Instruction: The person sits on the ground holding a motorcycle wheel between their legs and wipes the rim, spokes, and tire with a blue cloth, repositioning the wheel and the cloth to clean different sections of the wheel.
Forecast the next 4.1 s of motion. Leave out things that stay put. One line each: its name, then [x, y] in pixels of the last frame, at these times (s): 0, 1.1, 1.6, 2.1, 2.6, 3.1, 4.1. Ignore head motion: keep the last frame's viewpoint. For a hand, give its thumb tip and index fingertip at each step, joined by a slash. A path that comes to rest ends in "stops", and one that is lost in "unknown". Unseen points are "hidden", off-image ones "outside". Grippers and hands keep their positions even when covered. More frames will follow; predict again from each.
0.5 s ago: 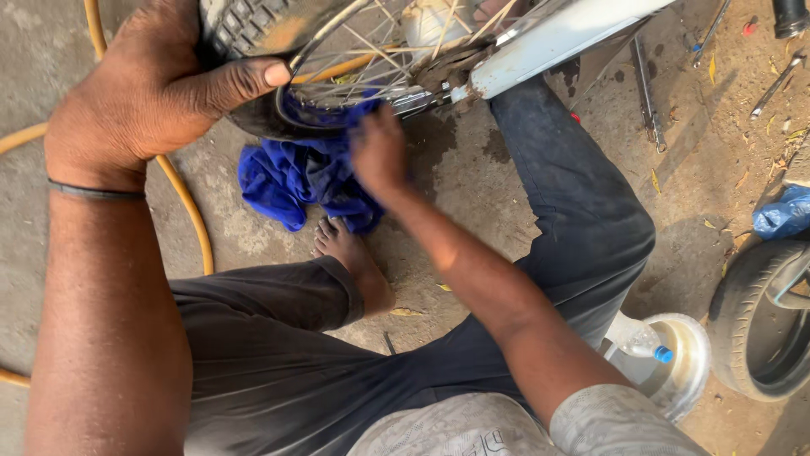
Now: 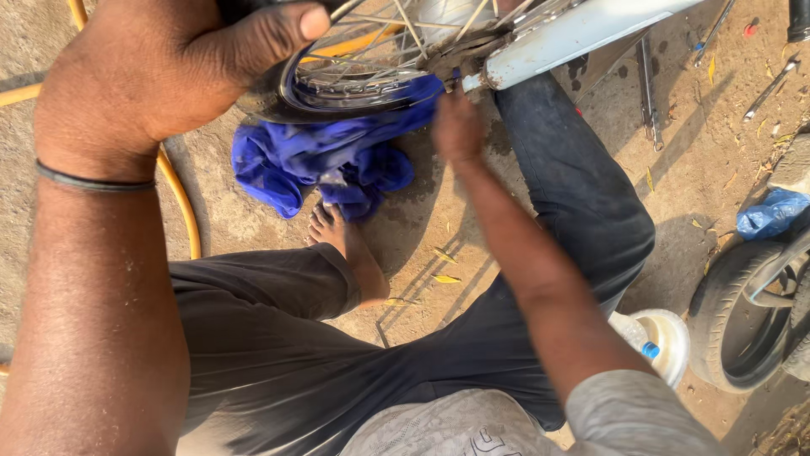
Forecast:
spoked motorcycle wheel: [386, 38] [489, 69] [505, 74] [521, 101] [499, 96] [504, 58] [510, 70]
blue cloth: [329, 158] [398, 262] [398, 235] [342, 136] [344, 157] [342, 158] [342, 130]
left hand: [293, 44]/[278, 13] [418, 229]/[398, 133] [421, 242]/[425, 202] [352, 63]/[353, 34] [379, 100]/[378, 91] [398, 171]/[400, 163] [440, 54]/[435, 48]
right hand: [440, 93]/[447, 90] [419, 281]/[405, 253] [417, 263]/[418, 222] [648, 221]/[630, 189] [390, 278]/[419, 241] [437, 246]/[447, 210] [379, 249]/[400, 215]

